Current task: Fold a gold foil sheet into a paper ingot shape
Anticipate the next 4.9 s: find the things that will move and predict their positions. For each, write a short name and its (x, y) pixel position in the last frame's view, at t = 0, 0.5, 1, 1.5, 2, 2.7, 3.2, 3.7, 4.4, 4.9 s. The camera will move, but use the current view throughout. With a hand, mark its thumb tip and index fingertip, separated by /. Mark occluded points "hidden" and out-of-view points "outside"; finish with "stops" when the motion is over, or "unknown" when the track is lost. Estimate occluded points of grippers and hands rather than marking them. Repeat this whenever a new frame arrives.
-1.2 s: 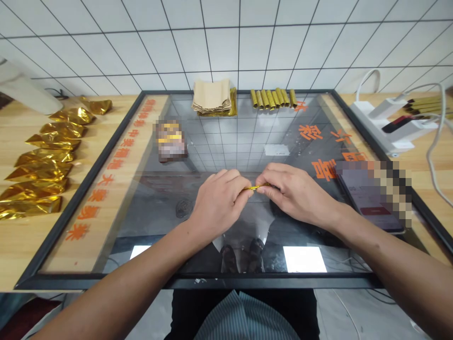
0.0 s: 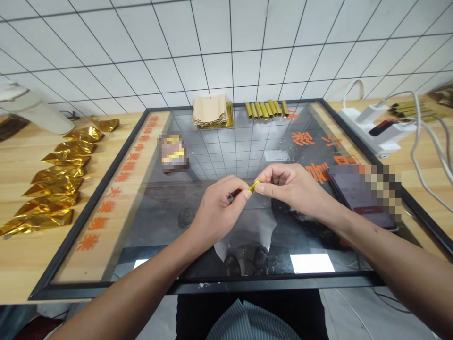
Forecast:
right hand: (253, 189)/(259, 190) (252, 193)/(256, 192) (254, 195)/(260, 195) (254, 194)/(262, 197) (260, 182)/(266, 185) (260, 190)/(260, 192) stops

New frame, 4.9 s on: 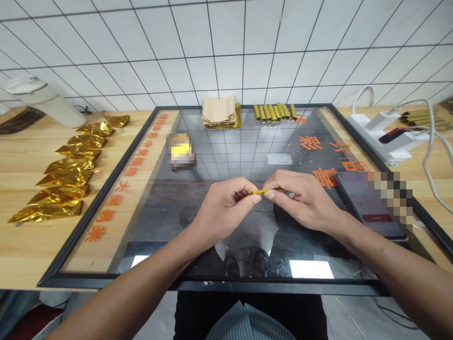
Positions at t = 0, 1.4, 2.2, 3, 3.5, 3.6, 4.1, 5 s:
folded gold foil strip: (260, 193) (239, 156) (244, 163) (246, 159) (244, 155) (245, 159) (244, 164) (249, 163)
left hand: (257, 197)/(256, 203) (233, 135)/(237, 162) (244, 160)/(232, 174) (239, 157)/(236, 165) (235, 156)/(233, 168) (237, 158)/(235, 167) (245, 168)/(242, 180) (244, 168)/(247, 175)
right hand: (267, 194)/(266, 200) (241, 162)/(246, 172) (238, 165)/(247, 176) (251, 162)/(254, 167) (253, 159)/(255, 162) (255, 159)/(258, 164) (248, 165)/(251, 167) (249, 165)/(254, 170)

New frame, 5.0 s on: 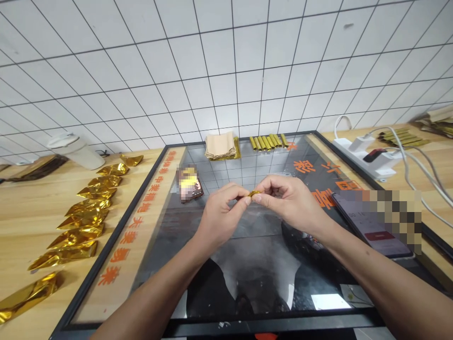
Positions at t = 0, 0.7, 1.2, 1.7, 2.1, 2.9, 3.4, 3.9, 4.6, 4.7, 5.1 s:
folded gold foil strip: (252, 194) (247, 213) (248, 202) (250, 207) (252, 213) (250, 204) (250, 203) (253, 205) (251, 207) stops
left hand: (249, 198)/(252, 204) (257, 201)/(249, 207) (251, 196)/(250, 200) (249, 195)/(248, 201) (251, 195)/(246, 204) (247, 190)/(243, 196) (247, 193)/(244, 203) stops

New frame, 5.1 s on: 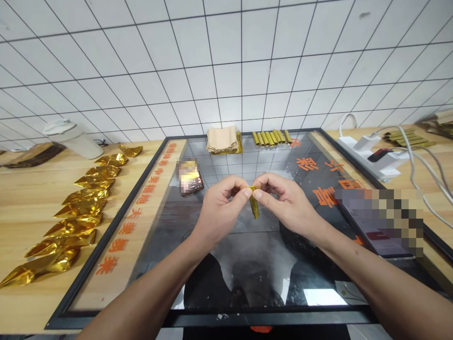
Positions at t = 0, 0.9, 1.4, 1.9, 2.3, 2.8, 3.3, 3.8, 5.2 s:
folded gold foil strip: (254, 203) (254, 195) (255, 198) (253, 204) (259, 204) (253, 194) (250, 188) (248, 184) (243, 180)
left hand: (250, 189)/(247, 197) (254, 192)/(249, 201) (253, 191)/(247, 201) (257, 196)/(249, 208) (258, 201)/(254, 209) (255, 192)/(248, 200) (255, 190)/(249, 197) (254, 191)/(249, 201) (252, 184)/(246, 195)

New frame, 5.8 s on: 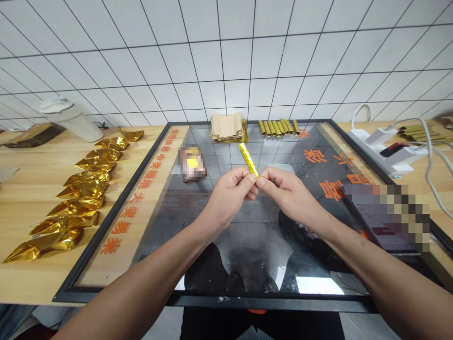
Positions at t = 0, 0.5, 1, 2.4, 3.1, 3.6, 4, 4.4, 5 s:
folded gold foil strip: (249, 162) (250, 162) (257, 165) (258, 189) (261, 193) (264, 195) (261, 196) (258, 185) (254, 176)
left hand: (261, 175)/(255, 186) (259, 179)/(254, 194) (262, 182)/(256, 196) (256, 174)/(251, 188) (260, 180)/(254, 195) (261, 181)/(258, 190) (257, 182)/(254, 195) (253, 170)/(248, 180) (255, 169)/(248, 179)
right hand: (256, 178)/(263, 191) (258, 176)/(264, 193) (261, 171)/(267, 190) (260, 177)/(264, 190) (264, 177)/(269, 188) (266, 178)/(270, 188) (263, 178)/(267, 189) (258, 179)/(263, 189) (256, 179)/(264, 190)

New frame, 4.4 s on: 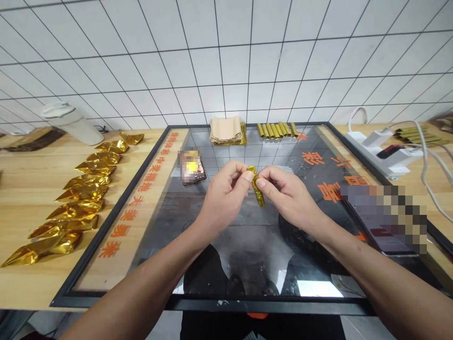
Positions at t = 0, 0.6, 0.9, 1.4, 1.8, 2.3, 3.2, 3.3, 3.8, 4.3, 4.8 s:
folded gold foil strip: (257, 187) (252, 179) (254, 177) (250, 165) (249, 166) (247, 174) (249, 172) (249, 174) (248, 174) (248, 170) (246, 179)
left hand: (252, 173)/(247, 182) (254, 172)/(246, 182) (254, 177)/(250, 190) (264, 183)/(254, 197) (259, 185)/(253, 200) (253, 166)/(254, 170) (247, 168)/(242, 160) (244, 168)/(240, 160) (243, 166)/(238, 165) (239, 162)/(237, 163) (245, 171)/(243, 163)
right hand: (256, 181)/(261, 192) (255, 181)/(262, 192) (253, 181)/(263, 192) (257, 176)/(263, 189) (257, 178)/(263, 194) (255, 179)/(261, 197) (257, 173)/(263, 186) (258, 172)/(263, 185) (262, 171)/(264, 168) (261, 179)/(261, 172) (258, 183)/(262, 180)

